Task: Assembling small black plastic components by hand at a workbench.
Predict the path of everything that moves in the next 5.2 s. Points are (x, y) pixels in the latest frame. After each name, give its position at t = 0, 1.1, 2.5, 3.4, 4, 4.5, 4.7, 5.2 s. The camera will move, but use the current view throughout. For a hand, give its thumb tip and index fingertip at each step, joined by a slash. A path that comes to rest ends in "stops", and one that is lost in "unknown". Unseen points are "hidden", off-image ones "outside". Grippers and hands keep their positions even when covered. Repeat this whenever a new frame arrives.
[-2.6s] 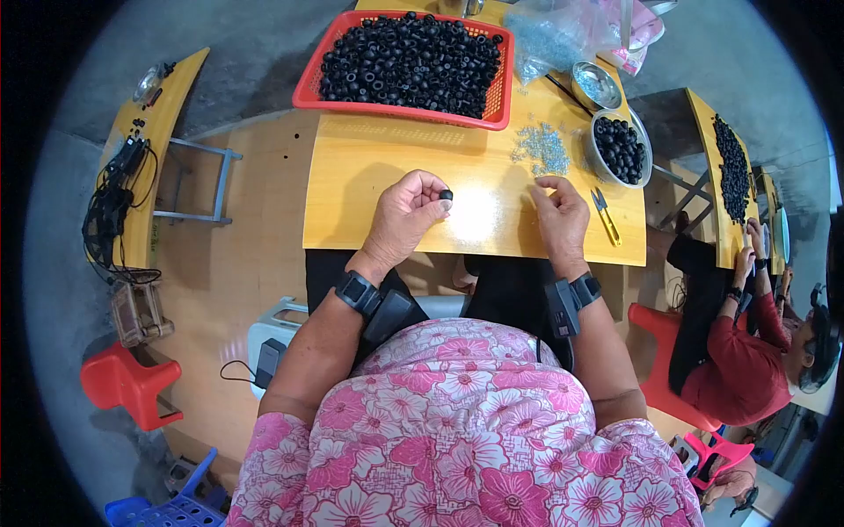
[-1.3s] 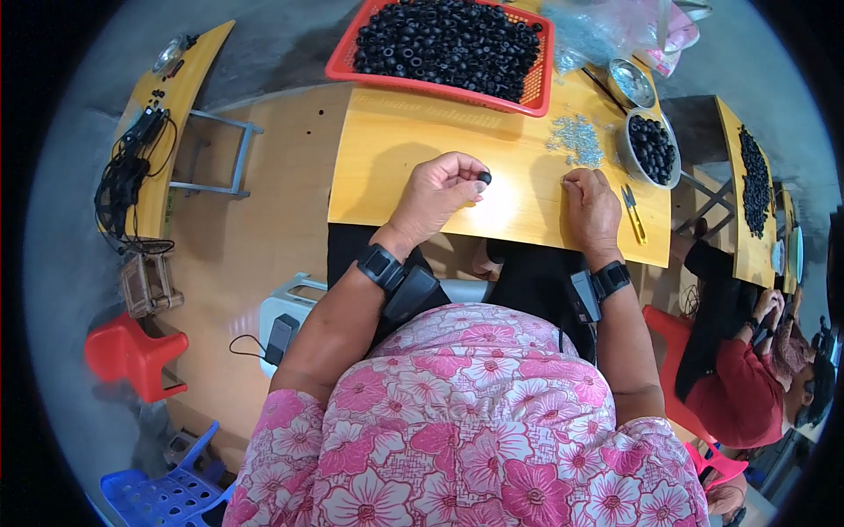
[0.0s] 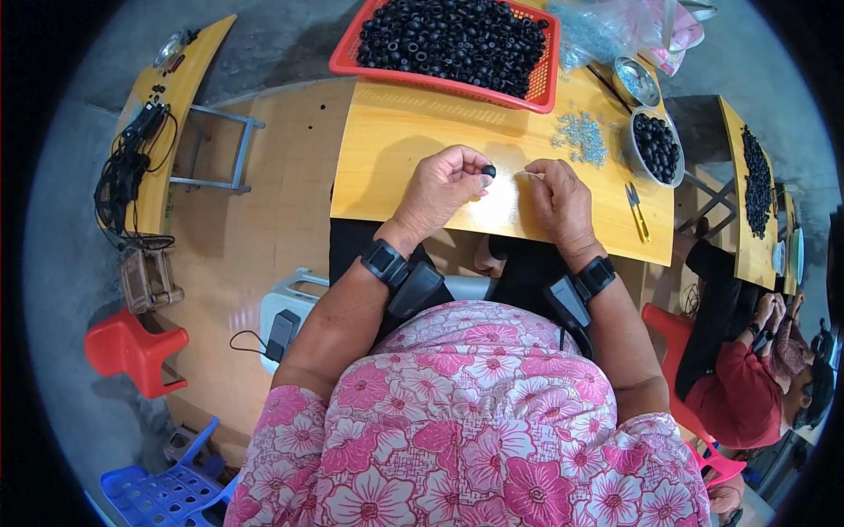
small black plastic insert: hidden hidden (510, 175) (503, 173) (509, 167) (498, 167) stops
tiny clear pin: (524, 173) (502, 163) hidden hidden hidden hidden hidden hidden
left hand: (486, 179)/(487, 170) (476, 170)/(484, 166) (466, 164)/(476, 157) stops
right hand: (534, 179)/(536, 172) (511, 162)/(509, 168) (524, 171)/(507, 167) (505, 175)/(492, 164) (514, 168)/(508, 164) (510, 169)/(499, 159) stops

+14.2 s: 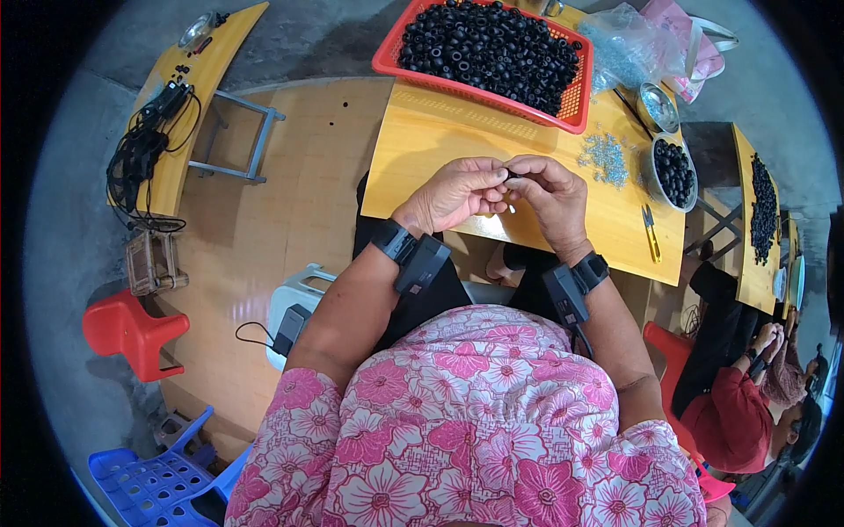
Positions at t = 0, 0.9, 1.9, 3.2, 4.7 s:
left hand: (498, 172)/(512, 175) (505, 184)/(512, 179) (511, 187)/(515, 180) (509, 186)/(516, 182) (520, 203)/(527, 169)
right hand: (515, 181)/(513, 170) (529, 181)/(525, 166) (530, 185)/(525, 173) (531, 179)/(519, 172) (523, 190)/(518, 189)

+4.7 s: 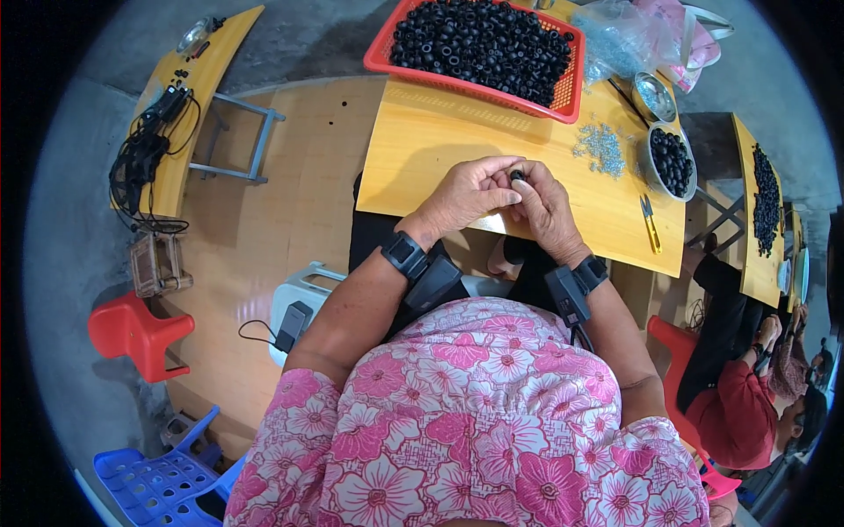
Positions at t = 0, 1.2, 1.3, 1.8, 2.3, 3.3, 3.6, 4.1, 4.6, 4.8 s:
black plastic cap: (517, 175) (522, 176) (522, 177) (520, 178) (516, 182) (675, 157) hidden hidden hidden hidden
left hand: (515, 195)/(522, 161) (515, 181)/(521, 171) (515, 180)/(521, 171) (515, 181)/(523, 172) (520, 192)/(520, 172) (502, 190)/(515, 170) (498, 192)/(512, 171) (511, 199)/(524, 184) stops
right hand: (517, 181)/(513, 181) (540, 167)/(517, 178) (539, 167)/(516, 178) (534, 171)/(513, 182) (520, 184)/(509, 185) (666, 157)/(673, 157) (672, 158)/(678, 150) (576, 108)/(571, 98) (536, 100)/(517, 82) (543, 101)/(519, 89)

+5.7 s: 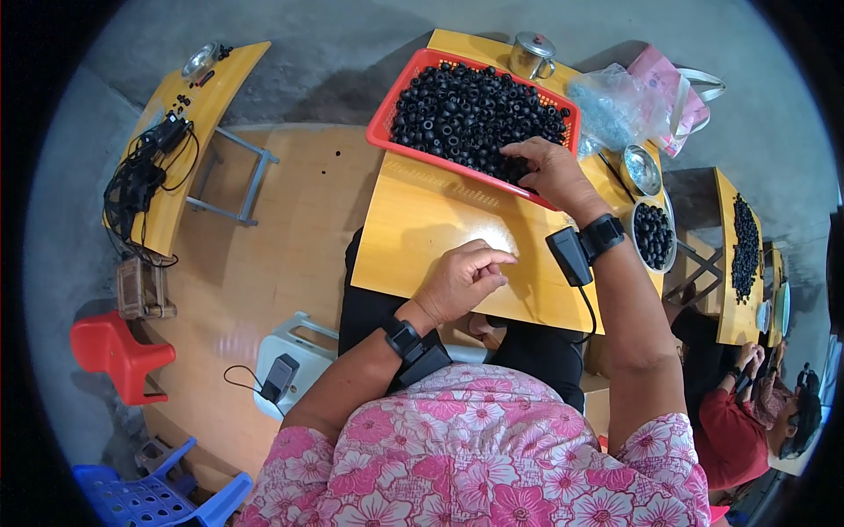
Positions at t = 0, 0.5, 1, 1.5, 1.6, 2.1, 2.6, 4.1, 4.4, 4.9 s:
black plastic cap: hidden hidden hidden hidden hidden (522, 206) (499, 253) stops
right hand: (524, 182)/(507, 154) (544, 173)/(528, 155) (525, 170)/(522, 160) (524, 174)/(521, 163) (525, 174)/(521, 162) (523, 216)/(527, 202) (501, 264)/(510, 257) (557, 250)/(562, 243) (557, 249)/(561, 246) (564, 249)/(566, 246)

